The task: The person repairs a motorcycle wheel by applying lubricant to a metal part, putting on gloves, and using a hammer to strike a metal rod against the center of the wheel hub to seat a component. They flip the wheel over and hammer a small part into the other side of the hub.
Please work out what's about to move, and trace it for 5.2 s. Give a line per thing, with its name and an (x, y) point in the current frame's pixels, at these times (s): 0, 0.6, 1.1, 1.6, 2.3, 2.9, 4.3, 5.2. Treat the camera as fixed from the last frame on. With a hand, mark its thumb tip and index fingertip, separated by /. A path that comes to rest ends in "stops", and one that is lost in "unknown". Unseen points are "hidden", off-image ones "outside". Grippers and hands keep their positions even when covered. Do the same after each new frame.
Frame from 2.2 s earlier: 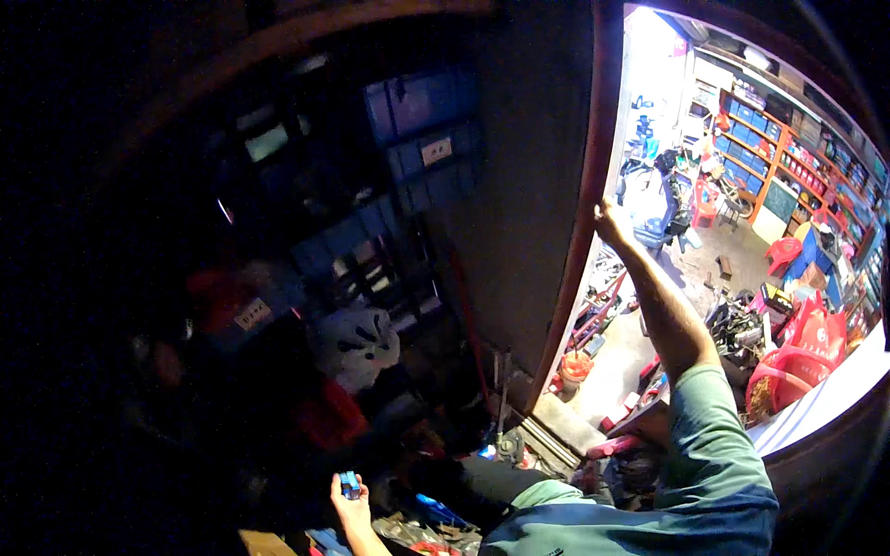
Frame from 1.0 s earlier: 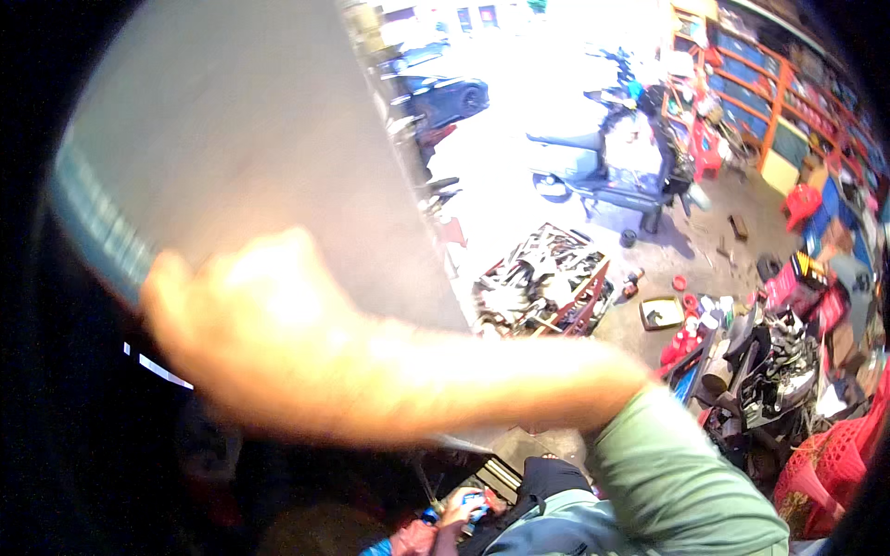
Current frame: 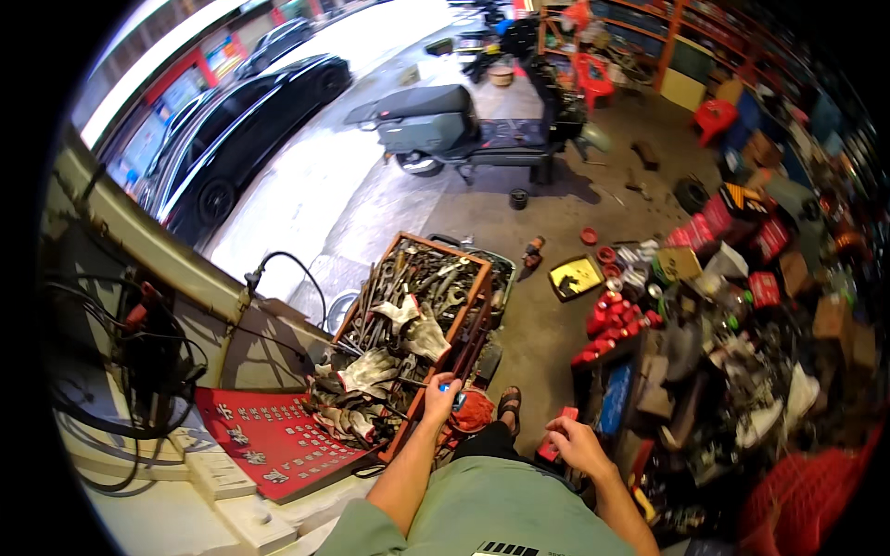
small blue bearing box: (446, 389) (428, 376) (475, 279) (584, 172) (628, 118) (663, 116) (704, 136) (664, 183)
small blue bearing box: hidden hidden hidden hidden hidden (658, 117) (705, 141) (658, 195)
pair of white work gloves: (414, 325) (396, 314) (503, 230) (588, 170) (635, 126) (687, 151) (688, 138) (649, 193)
left hand: (459, 380)/(452, 373) (432, 364)/(426, 367) (480, 255)/(478, 258) (594, 157)/(597, 162) (638, 114)/(641, 119) (668, 109)/(670, 114) (715, 142)/(709, 139) (670, 193)/(665, 192)
right hand: (552, 433)/(551, 427) (422, 338)/(405, 330) (512, 222)/(510, 210) (596, 171)/(595, 171) (641, 131)/(642, 133) (691, 154)/(692, 154) (690, 139)/(689, 145) (647, 187)/(646, 191)

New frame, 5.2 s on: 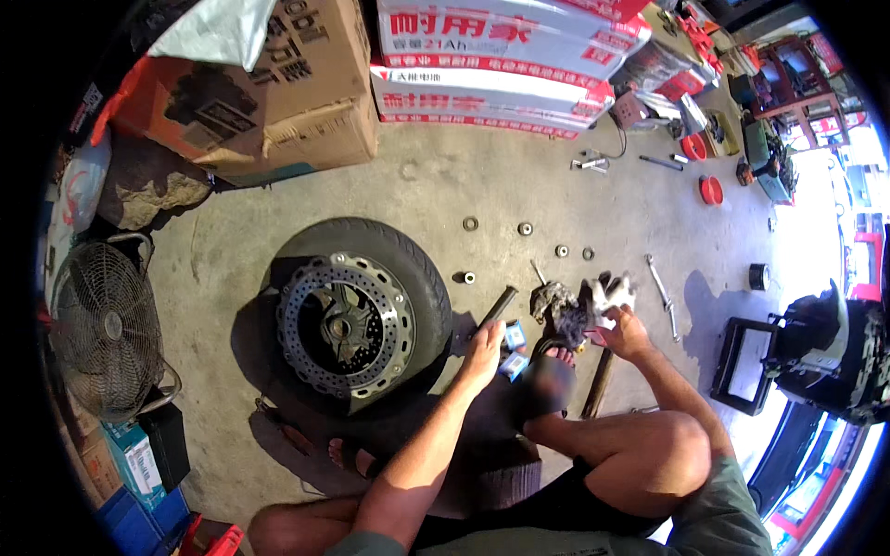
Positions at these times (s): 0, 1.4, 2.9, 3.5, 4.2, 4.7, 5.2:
small blue bearing box: (513, 366) (519, 377) (526, 377) (522, 384) (525, 382) (580, 366) (514, 380)
left hand: (496, 321)/(505, 334) (515, 382)/(511, 368) (519, 385)/(514, 366) (512, 382)/(517, 372) (508, 375)/(505, 367) (489, 362)/(498, 351) (471, 363)/(475, 365)
right hand: (599, 330)/(604, 314) (528, 378)/(515, 359) (528, 373)/(517, 352) (532, 383)/(517, 365) (542, 364)/(516, 365) (559, 372)/(567, 337) (522, 362)/(523, 344)

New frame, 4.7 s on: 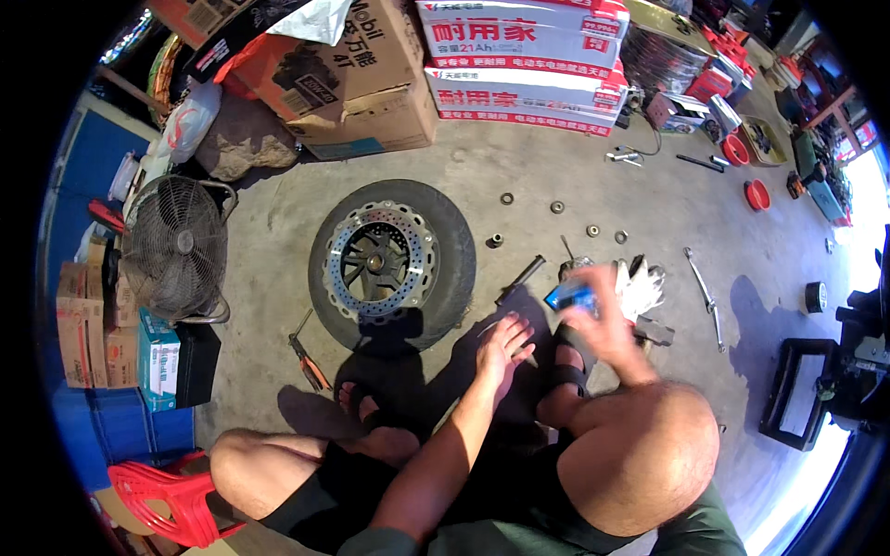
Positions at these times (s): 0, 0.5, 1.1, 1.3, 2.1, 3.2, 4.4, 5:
small blue bearing box: (576, 297) (531, 337) (530, 363) stops
small blue bearing box: (553, 297) (553, 297) (547, 309) (534, 328) (545, 346) (564, 316) (552, 311) (545, 310)
left hand: (504, 321)/(517, 317) (494, 335)/(500, 341) (518, 337)/(516, 309) (530, 339)/(522, 308) (534, 353)/(533, 338) (510, 322)/(520, 318) (509, 330)/(513, 325) (522, 348)/(515, 334)
right hand: (562, 316)/(571, 281) (542, 334)/(546, 318) (543, 322)/(551, 310) (545, 327)/(539, 332) (546, 347)/(534, 333) (554, 326)/(566, 296) (552, 324)/(556, 308) (532, 336)/(530, 332)

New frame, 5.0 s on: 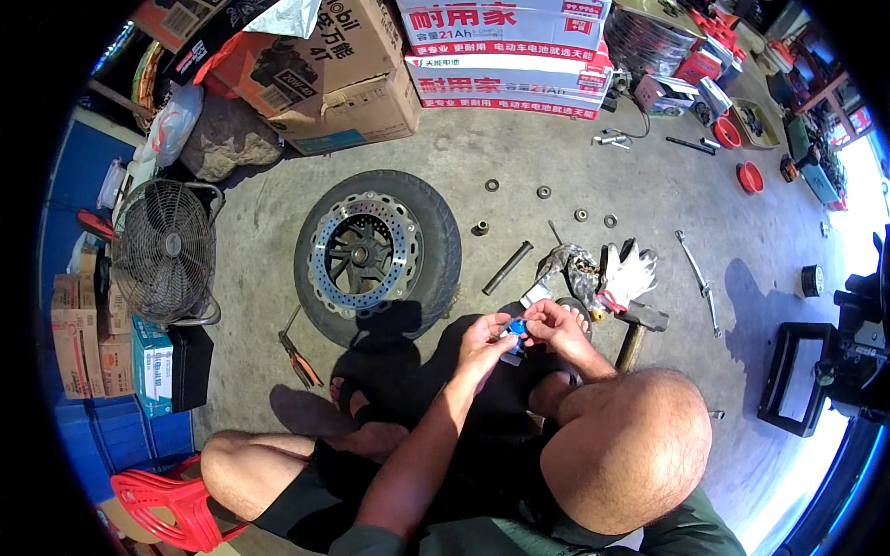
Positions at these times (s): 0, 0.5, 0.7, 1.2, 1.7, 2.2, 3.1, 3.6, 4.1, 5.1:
small blue bearing box: (513, 356) (513, 356) (513, 356) (513, 356) (513, 356) (513, 356) (513, 356) (513, 356) (513, 356) (519, 339)
blue and clear plastic bearing packet: (513, 329) (516, 330) (522, 331) (518, 332) (514, 324) (517, 320) (516, 347) (520, 339) (568, 306) (538, 266)
left hand: (516, 335)/(508, 321) (507, 333)/(501, 326) (510, 340)/(503, 329) (512, 328)/(511, 332) (499, 321)/(507, 325) (498, 318)/(509, 321) (511, 331)/(509, 330) (519, 327)/(514, 328) (500, 340)/(499, 345) (513, 356)/(520, 330)
right hand: (525, 323)/(523, 318) (522, 330)/(519, 328) (530, 323)/(529, 322) (532, 322)/(528, 319) (536, 323)/(527, 320) (534, 322)/(531, 318) (522, 329)/(519, 326) (527, 326)/(529, 329) (573, 288)/(574, 292) (555, 263)/(557, 255)

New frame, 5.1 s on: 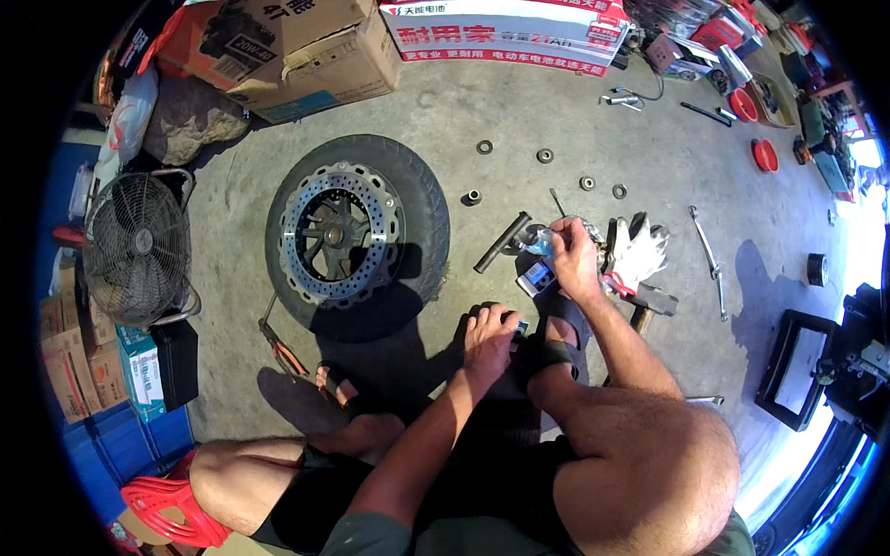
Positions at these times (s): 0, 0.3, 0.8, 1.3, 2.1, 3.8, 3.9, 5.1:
small blue bearing box: (516, 331) (504, 314) (499, 297) (481, 282) stops
blue and clear plastic bearing packet: (537, 242) (558, 255) (565, 261) stops
blue and clear plastic bearing packet: hidden hidden (490, 324) (481, 323) (513, 312) (507, 316) (507, 316) (509, 307)
left hand: (509, 340)/(516, 313) (513, 321)/(495, 297) (485, 301)/(476, 282) (482, 327)/(474, 311) (498, 308)/(502, 309) (491, 300)/(497, 299) (489, 299)/(496, 300) (487, 304)/(490, 293)
right hand: (556, 238)/(559, 230) (578, 240)/(584, 229) (533, 282)/(525, 285) (529, 302)/(529, 297) (525, 293)/(523, 311) (522, 322)/(514, 308) (523, 321)/(514, 307) (523, 314)/(520, 314)

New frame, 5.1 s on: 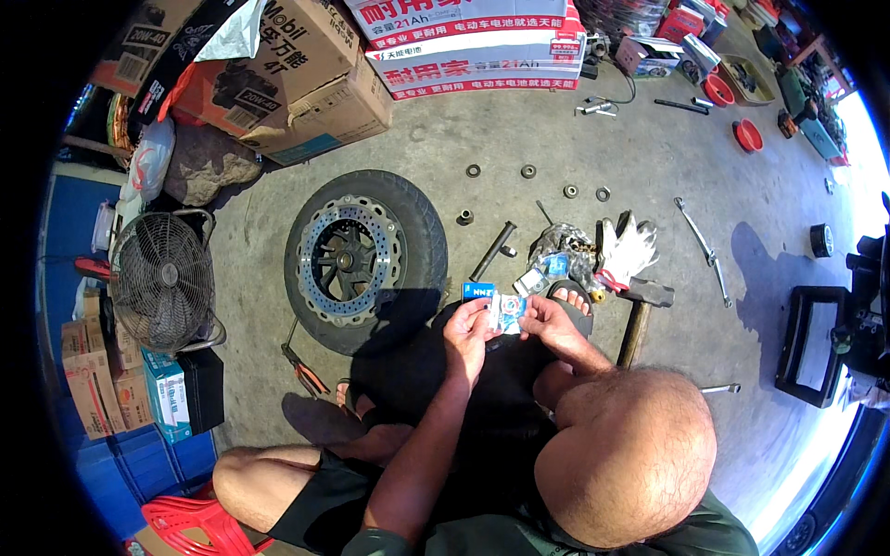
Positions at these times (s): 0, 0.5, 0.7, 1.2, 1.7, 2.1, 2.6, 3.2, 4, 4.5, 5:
left hand: (486, 312)/(488, 301) (484, 312)/(483, 302) (485, 313)/(486, 303) (489, 316)/(490, 307) (493, 321)/(490, 307) (493, 324)/(489, 307) (490, 320)/(489, 306) (497, 321)/(494, 316) (496, 317)/(498, 314) (491, 320)/(495, 321) (500, 317)/(498, 313)
right hand: (521, 317)/(519, 319) (524, 309)/(523, 319) (526, 307)/(525, 318) (531, 302)/(529, 316) (527, 309)/(529, 311) (528, 310)/(529, 310) (524, 315)/(527, 312) (513, 325)/(516, 318) (524, 313)/(521, 312) (536, 300)/(524, 307) (525, 308)/(512, 312)

